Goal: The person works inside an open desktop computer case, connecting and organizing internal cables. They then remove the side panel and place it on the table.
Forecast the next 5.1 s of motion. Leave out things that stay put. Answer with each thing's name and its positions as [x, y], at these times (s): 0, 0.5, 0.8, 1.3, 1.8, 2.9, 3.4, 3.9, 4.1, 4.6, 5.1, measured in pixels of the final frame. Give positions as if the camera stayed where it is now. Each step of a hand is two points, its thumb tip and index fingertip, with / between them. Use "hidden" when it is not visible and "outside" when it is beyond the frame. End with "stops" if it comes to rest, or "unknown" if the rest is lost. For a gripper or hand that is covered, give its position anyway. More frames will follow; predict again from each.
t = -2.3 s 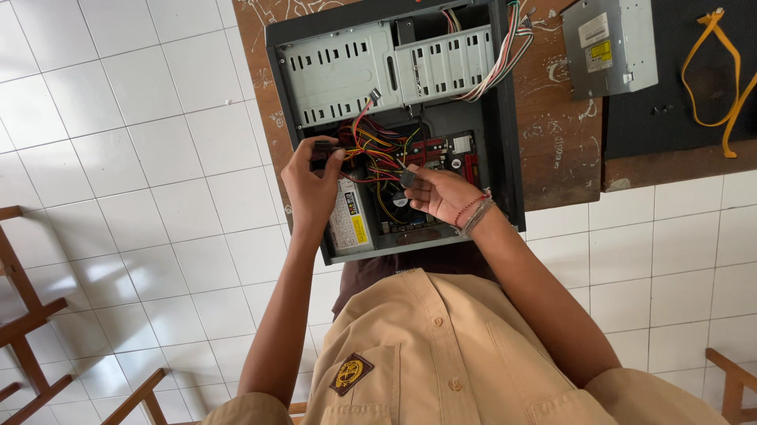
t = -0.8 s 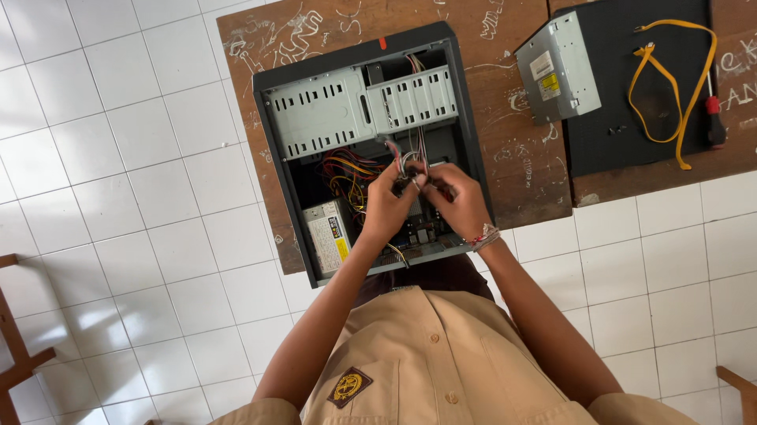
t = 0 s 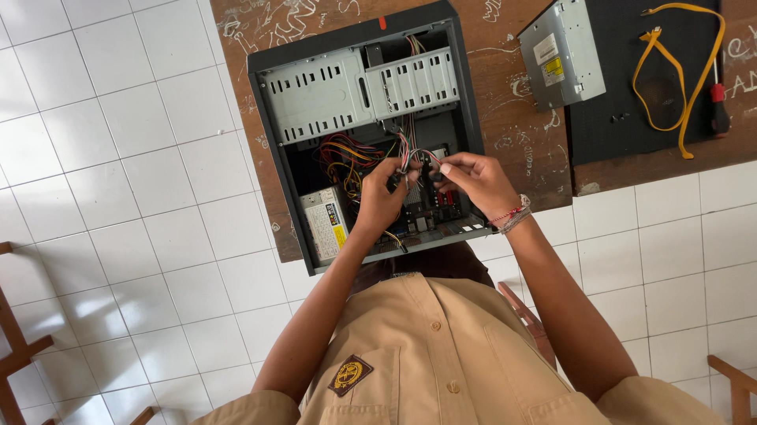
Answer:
bundle of thin white and red wires: [415, 157] [413, 158] [411, 159] [419, 163] [418, 167] [417, 144] [441, 148] [451, 131] [454, 132] [462, 134] [462, 134]
left hand: [412, 168]/[415, 161] [427, 181]/[423, 170] [424, 182]/[422, 174] [421, 181]/[424, 174] [413, 182]/[419, 174] [414, 163]/[412, 154] [425, 193]/[442, 185] [441, 146]/[446, 145] [451, 153]/[450, 150] [367, 166]/[385, 152] [357, 64]/[349, 20]
right hand: [442, 168]/[436, 163] [434, 166]/[434, 166] [432, 166]/[434, 166] [444, 175]/[443, 167] [451, 177]/[446, 167] [442, 153]/[438, 144] [435, 170]/[447, 134] [442, 171]/[441, 139] [440, 175]/[446, 148] [423, 211]/[422, 175] [479, 218]/[509, 204]

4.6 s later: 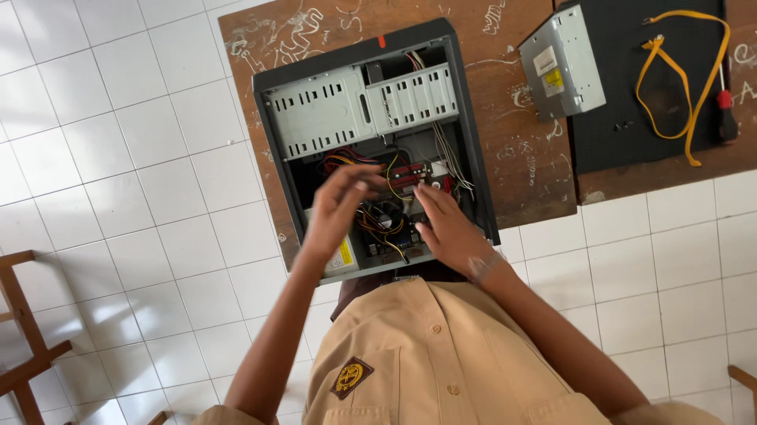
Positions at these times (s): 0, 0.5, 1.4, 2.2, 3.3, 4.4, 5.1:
open black desktop computer case: [374, 151] [374, 154] [384, 142] [380, 133] [378, 131] [378, 111] [383, 106]
left hand: [364, 181]/[381, 166] [356, 81]/[348, 39] [348, 63]/[337, 49] [282, 150]/[263, 157] [339, 61]/[365, 24] [291, 136]/[271, 118] [303, 134]/[283, 119]
right hand: [423, 222]/[422, 186] [478, 229]/[508, 215] [509, 188]/[512, 193] [449, 11]/[463, 28] [432, 205]/[423, 227] [455, 82]/[477, 73] [470, 66]/[487, 59]

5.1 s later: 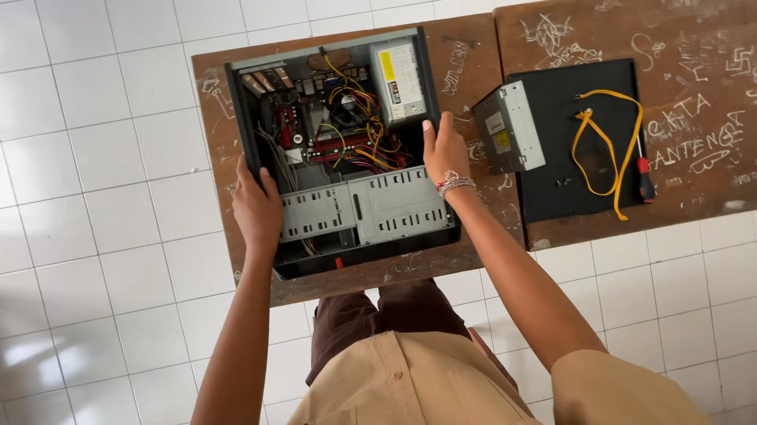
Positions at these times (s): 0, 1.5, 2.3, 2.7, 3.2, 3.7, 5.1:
gray optical drive with yellow label: [509, 128] [514, 149] [472, 244] [422, 271] [428, 287] [459, 309] [455, 277]
left hand: [264, 173]/[246, 157] [352, 244]/[334, 231] [427, 251]/[427, 236] [376, 287]/[386, 269] [401, 283]/[421, 277] [410, 298]/[438, 294] [432, 248]/[415, 247]
right hand: [426, 122]/[441, 117] [515, 166]/[535, 150] [518, 244]/[498, 248] [455, 278]/[439, 280] [474, 359]/[468, 310] [502, 350]/[516, 314] [461, 323]/[482, 299]

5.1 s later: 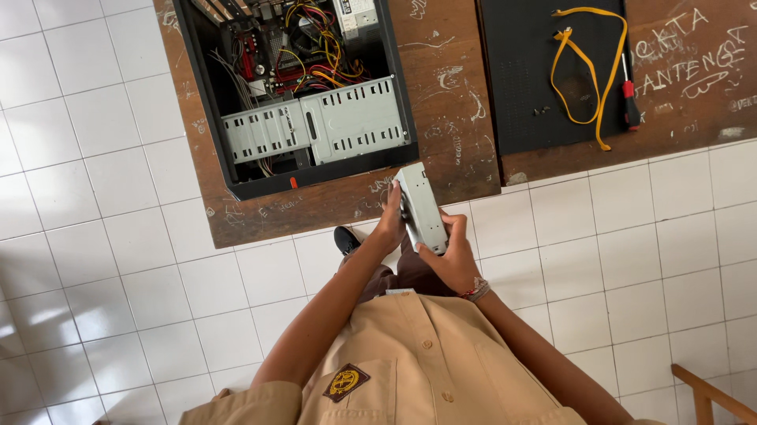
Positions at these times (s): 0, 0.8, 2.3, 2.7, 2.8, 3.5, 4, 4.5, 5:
gray optical drive with yellow label: [421, 209] [410, 200] [409, 191] [410, 189] [410, 185] [404, 174] [402, 171] [389, 126] [387, 118]
left hand: [396, 179]/[386, 186] [389, 175]/[383, 173] [394, 180]/[385, 179] [391, 177]/[390, 178] [387, 174]/[388, 175] [391, 177]/[388, 173] [381, 178]/[381, 173] [392, 178]/[393, 169] [381, 181]/[381, 171]
right hand: [417, 245]/[442, 223] [402, 228]/[422, 207] [404, 220]/[421, 190] [406, 216]/[423, 183] [404, 212]/[422, 177] [393, 189]/[418, 158] [404, 185]/[422, 167] [398, 168]/[420, 145] [403, 149]/[417, 135]

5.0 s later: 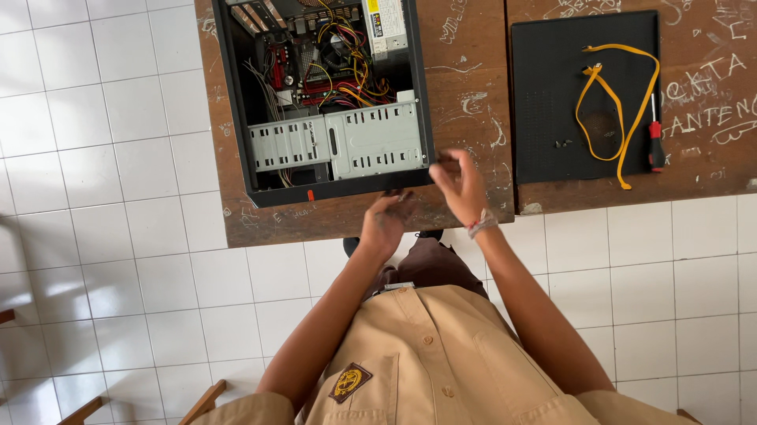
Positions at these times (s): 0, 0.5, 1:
left hand: [398, 198]/[399, 188] [340, 175]/[310, 202] [346, 196]/[286, 211]
right hand: [423, 172]/[438, 158] [420, 143]/[436, 138] [420, 146]/[434, 141]

